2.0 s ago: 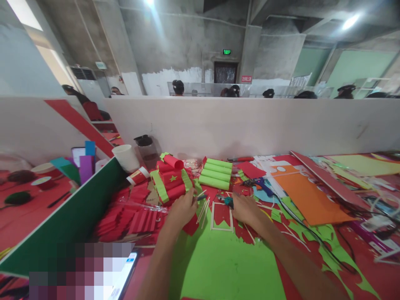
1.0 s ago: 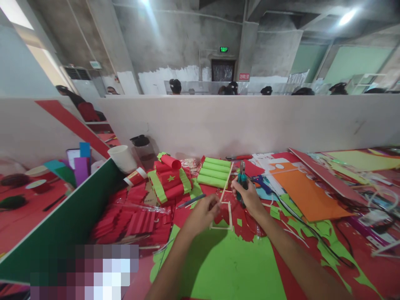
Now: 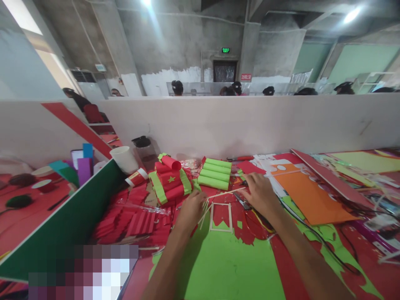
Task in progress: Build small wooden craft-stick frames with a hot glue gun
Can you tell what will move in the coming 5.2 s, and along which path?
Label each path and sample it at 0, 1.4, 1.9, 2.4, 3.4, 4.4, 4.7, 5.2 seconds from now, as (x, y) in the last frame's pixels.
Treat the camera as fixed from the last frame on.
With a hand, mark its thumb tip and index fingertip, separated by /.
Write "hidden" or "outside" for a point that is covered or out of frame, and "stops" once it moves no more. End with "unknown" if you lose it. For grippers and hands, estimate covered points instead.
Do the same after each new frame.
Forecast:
long thin wooden stick: (226, 193) (232, 208) (236, 211) (226, 203) (228, 207) (224, 212) stops
rectangular wooden stick frame: (221, 217) (221, 222) (221, 223) (220, 225) (216, 226) stops
left hand: (202, 200)/(208, 201) (210, 214)/(210, 211) (211, 212)/(209, 211) (208, 210)/(209, 210) (210, 214)/(209, 214) (206, 214)/(208, 212) stops
right hand: (239, 190)/(240, 179) (229, 204)/(227, 207) (231, 203)/(228, 206) (226, 207)/(224, 209) (225, 213)/(227, 215) (224, 211)/(221, 213) stops

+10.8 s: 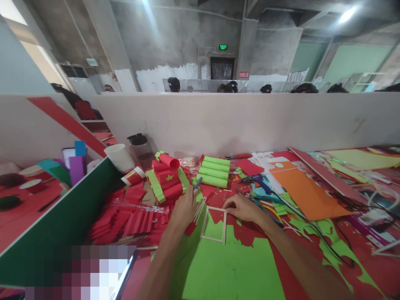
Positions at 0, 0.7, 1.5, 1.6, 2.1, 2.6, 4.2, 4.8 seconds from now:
long thin wooden stick: (224, 210) (224, 210) (225, 210) (225, 210) (225, 210) (225, 210) (229, 190) (228, 187)
blue-gray pen: (196, 186) (201, 184) (217, 198) (217, 198) (218, 198) (218, 198) (230, 197) (226, 192)
small gray pen cap: hidden hidden (176, 226) (176, 226) (176, 226) (176, 226) hidden (186, 209)
left hand: (194, 191)/(196, 194) (205, 188)/(207, 195) (223, 201)/(220, 210) (224, 201)/(221, 210) (224, 201)/(222, 210) (224, 201)/(221, 210) (181, 215)/(181, 209) (185, 213)/(187, 214)
right hand: (226, 210)/(222, 212) (226, 211)/(223, 212) (227, 212)/(228, 208) (227, 213)/(228, 208) (228, 213)/(230, 209) (227, 213)/(230, 209) (230, 193)/(229, 188) (229, 189)/(227, 184)

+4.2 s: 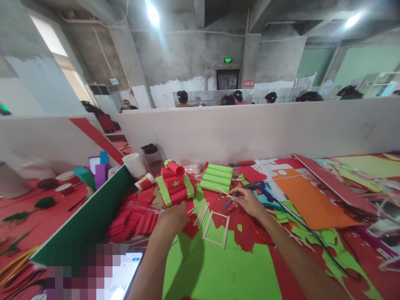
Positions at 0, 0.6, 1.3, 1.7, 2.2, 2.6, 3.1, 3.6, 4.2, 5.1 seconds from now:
teal-handled cutting pliers: (266, 205) (266, 205) (266, 205) (266, 205) (266, 205) (266, 205) (266, 205) (255, 203) (257, 202) (233, 211)
long thin wooden stick: (230, 196) (229, 194) (226, 193) (221, 200) (223, 200) (227, 204) (221, 214) (217, 217) (217, 217) (219, 225)
blue-gray pen: (229, 203) (226, 198) (221, 198) (214, 202) (189, 200) (184, 212) stops
small gray pen cap: hidden (189, 213) (209, 205) (208, 206) hidden hidden hidden hidden hidden hidden
left hand: (185, 219)/(185, 213) (189, 217)/(190, 218) (214, 204)/(209, 207) (216, 204)/(218, 204) (188, 200)/(187, 202) (209, 203)/(207, 191) (227, 215)/(221, 192) (221, 211)/(217, 192) (221, 212)/(217, 190) (225, 219)/(225, 197)
right hand: (231, 199)/(230, 195) (230, 195)/(228, 191) (227, 195)/(225, 191) (220, 202)/(219, 196) (223, 200)/(225, 194) (224, 200)/(227, 194) (218, 206)/(220, 200) (253, 211)/(254, 200) (260, 207)/(262, 205) (236, 214)/(231, 208)

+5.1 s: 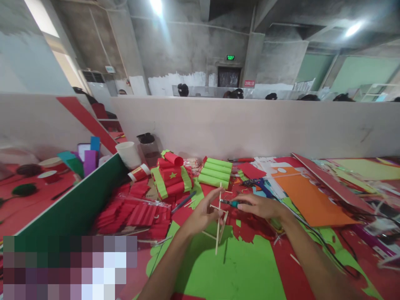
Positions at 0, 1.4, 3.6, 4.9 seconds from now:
teal-handled cutting pliers: (234, 204) (236, 207) (221, 204) (245, 195)
long thin wooden stick: (219, 218) (219, 220) (200, 212) (207, 211)
left hand: (226, 212)/(226, 190) (227, 211)/(226, 189) (205, 203)/(213, 186) (202, 212)/(214, 200)
right hand: (237, 208)/(230, 202) (238, 207)/(232, 204) (217, 208)/(219, 206) (242, 199)/(245, 188)

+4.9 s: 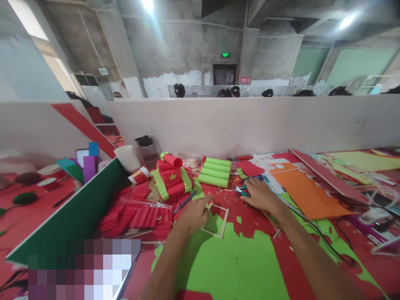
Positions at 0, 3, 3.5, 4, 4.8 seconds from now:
long thin wooden stick: (208, 209) (198, 223) stops
right hand: (242, 197)/(244, 186) (231, 195)/(228, 195) (230, 196)/(228, 195) (227, 198)/(224, 196) (224, 197)/(224, 196)

